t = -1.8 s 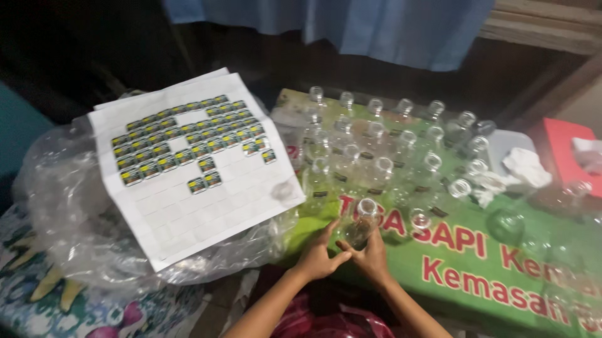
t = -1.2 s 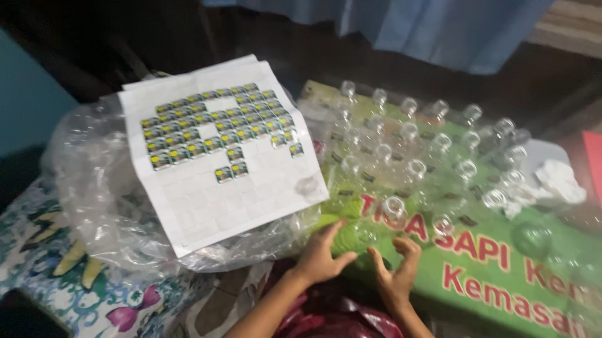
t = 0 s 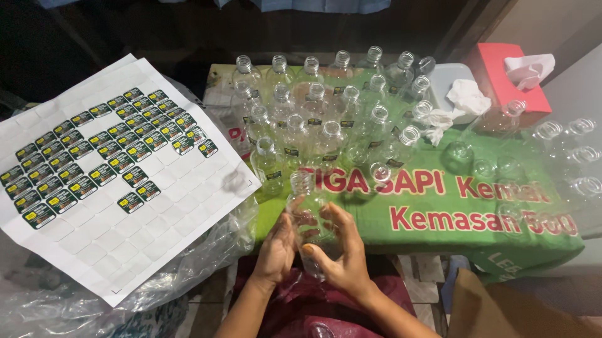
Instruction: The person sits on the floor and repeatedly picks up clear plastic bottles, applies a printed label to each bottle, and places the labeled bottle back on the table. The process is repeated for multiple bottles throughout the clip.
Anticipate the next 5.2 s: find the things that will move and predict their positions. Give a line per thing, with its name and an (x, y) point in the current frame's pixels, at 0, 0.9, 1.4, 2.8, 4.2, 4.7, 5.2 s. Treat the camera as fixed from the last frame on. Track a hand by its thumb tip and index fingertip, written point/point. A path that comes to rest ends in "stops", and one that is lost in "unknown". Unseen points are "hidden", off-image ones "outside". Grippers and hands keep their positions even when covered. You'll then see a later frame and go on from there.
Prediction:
clear plastic bottle: (311, 225) (302, 226) (295, 230) (315, 203) (319, 205) (321, 224) (318, 224)
left hand: (282, 213)/(305, 197) (296, 224)/(294, 195) (263, 219)/(300, 200) (323, 220)/(305, 177) (319, 220)/(305, 194) (303, 211)/(314, 197) (299, 209)/(315, 199)
right hand: (306, 249)/(329, 205) (297, 261)/(314, 219) (291, 271)/(304, 224) (319, 222)/(331, 184) (329, 217)/(339, 194) (334, 214)/(341, 205) (337, 210)/(339, 208)

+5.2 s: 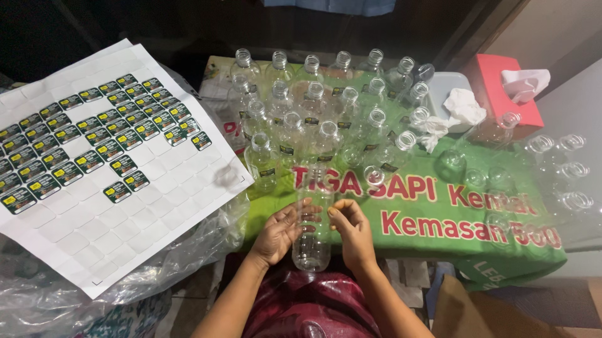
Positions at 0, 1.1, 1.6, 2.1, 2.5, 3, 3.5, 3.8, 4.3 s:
clear plastic bottle: (313, 225) (316, 196) stops
left hand: (294, 210)/(311, 200) (287, 213)/(271, 187) (183, 199)/(167, 186) (126, 205)/(105, 195) (130, 197)/(97, 178) (131, 196)/(99, 179) (166, 173)/(149, 155) (192, 175)/(191, 172) (179, 173)/(175, 164)
right hand: (333, 212)/(334, 211) (326, 215)/(334, 195) (209, 189)/(207, 174) (158, 187)/(152, 171) (140, 176)/(125, 154) (152, 173)/(141, 157) (218, 124)/(220, 111) (213, 144)/(217, 126) (199, 156)/(214, 134)

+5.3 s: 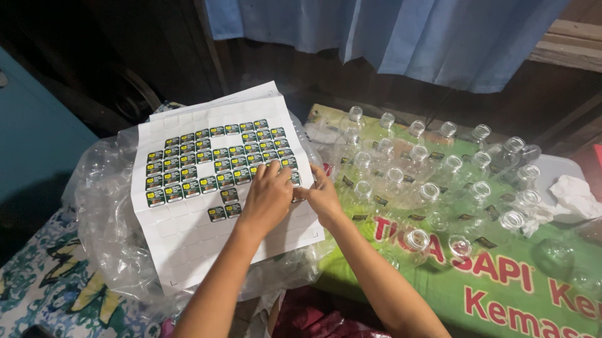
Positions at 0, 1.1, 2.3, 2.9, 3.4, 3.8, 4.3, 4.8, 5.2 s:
clear plastic bottle: (399, 252) (399, 252) (399, 252) (399, 252) (399, 252) (399, 252) (399, 252) (412, 296) (417, 298)
small green and yellow label: (294, 177) hidden hidden (340, 215) (383, 243) (493, 255) (473, 282) (437, 295) (429, 299)
left hand: (288, 190)/(285, 191) (290, 190)/(288, 189) (285, 177)/(283, 176) (323, 232)/(330, 220) (366, 260)/(376, 250) (409, 279)/(398, 238) (419, 275)/(403, 230) (415, 280)/(407, 245) (420, 285)/(412, 250)
right hand: (292, 190)/(301, 165) (294, 189)/(303, 165) (292, 191)/(300, 167) (366, 224)/(354, 227) (389, 250)/(385, 251) (498, 269)/(494, 266) (478, 292)/(471, 291) (443, 308)/(441, 310) (437, 308)/(435, 311)

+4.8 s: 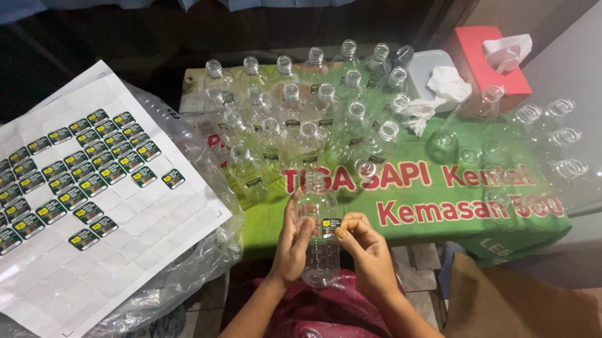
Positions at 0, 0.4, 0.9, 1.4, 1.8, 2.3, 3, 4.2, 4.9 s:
clear plastic bottle: (319, 233) (320, 234) (319, 235) (319, 235) (319, 235) (317, 234) (306, 227) (306, 225) (348, 180)
small green and yellow label: (331, 226) (324, 233) (323, 233) (322, 232) (323, 231) (321, 231) (310, 222) (310, 223) hidden
left hand: (309, 221)/(298, 189) (308, 226)/(300, 194) (308, 230)/(300, 194) (309, 231)/(300, 195) (309, 228)/(300, 195) (307, 226)/(298, 194) (294, 219)/(283, 191) (294, 220)/(286, 188) (331, 226)/(324, 197)
right hand: (339, 235)/(339, 237) (334, 238)/(333, 241) (334, 238)/(332, 241) (333, 237)/(333, 240) (333, 237)/(332, 238) (336, 234)/(332, 237) (355, 226)/(338, 226) (316, 256)/(328, 207) (330, 197)/(362, 175)

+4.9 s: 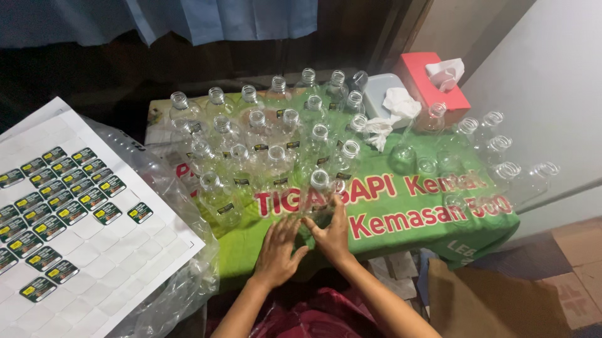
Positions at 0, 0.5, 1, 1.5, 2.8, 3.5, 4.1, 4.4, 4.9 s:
clear plastic bottle: (319, 199) (316, 185) stops
clear plastic bottle: (481, 190) (481, 190) (481, 190) (484, 194) (383, 218) (247, 237) (242, 229) stops
left hand: (307, 247)/(297, 218) (308, 247)/(298, 218) (345, 264)/(345, 232) (447, 222)/(434, 194) (371, 245)/(352, 200) (258, 252)/(229, 226) (223, 267)/(208, 254) (162, 265)/(155, 261) (97, 270)/(86, 268)
right hand: (303, 218)/(332, 193) (301, 199)/(327, 185) (379, 223)/(403, 214) (451, 206)/(490, 211) (358, 235)/(385, 201) (252, 254)/(261, 219) (248, 259)/(270, 221) (216, 293)/(212, 274) (126, 237)/(123, 224)

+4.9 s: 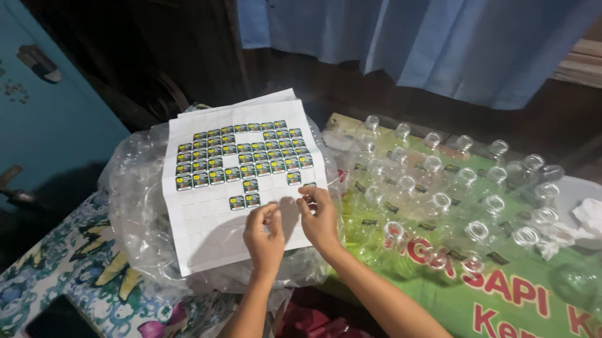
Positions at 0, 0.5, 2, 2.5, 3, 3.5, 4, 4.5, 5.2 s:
small green and yellow label: (309, 187) (309, 187) (309, 187) (309, 187) (309, 187) (309, 187) (302, 194) (302, 193) (290, 204)
left hand: (278, 211)/(274, 205) (292, 193)/(289, 180) (292, 187)/(296, 179) (299, 213)/(300, 193) (311, 209)/(313, 199) (315, 207)/(312, 198) (315, 206)/(313, 205) (313, 205)/(312, 203) (297, 203)/(297, 198)
right hand: (299, 200)/(302, 190) (310, 171)/(326, 162) (307, 175)/(305, 172) (312, 185)/(309, 180) (319, 209)/(317, 196) (319, 207)/(316, 198) (317, 207)/(314, 199) (317, 207)/(314, 199) (320, 208)/(320, 195)

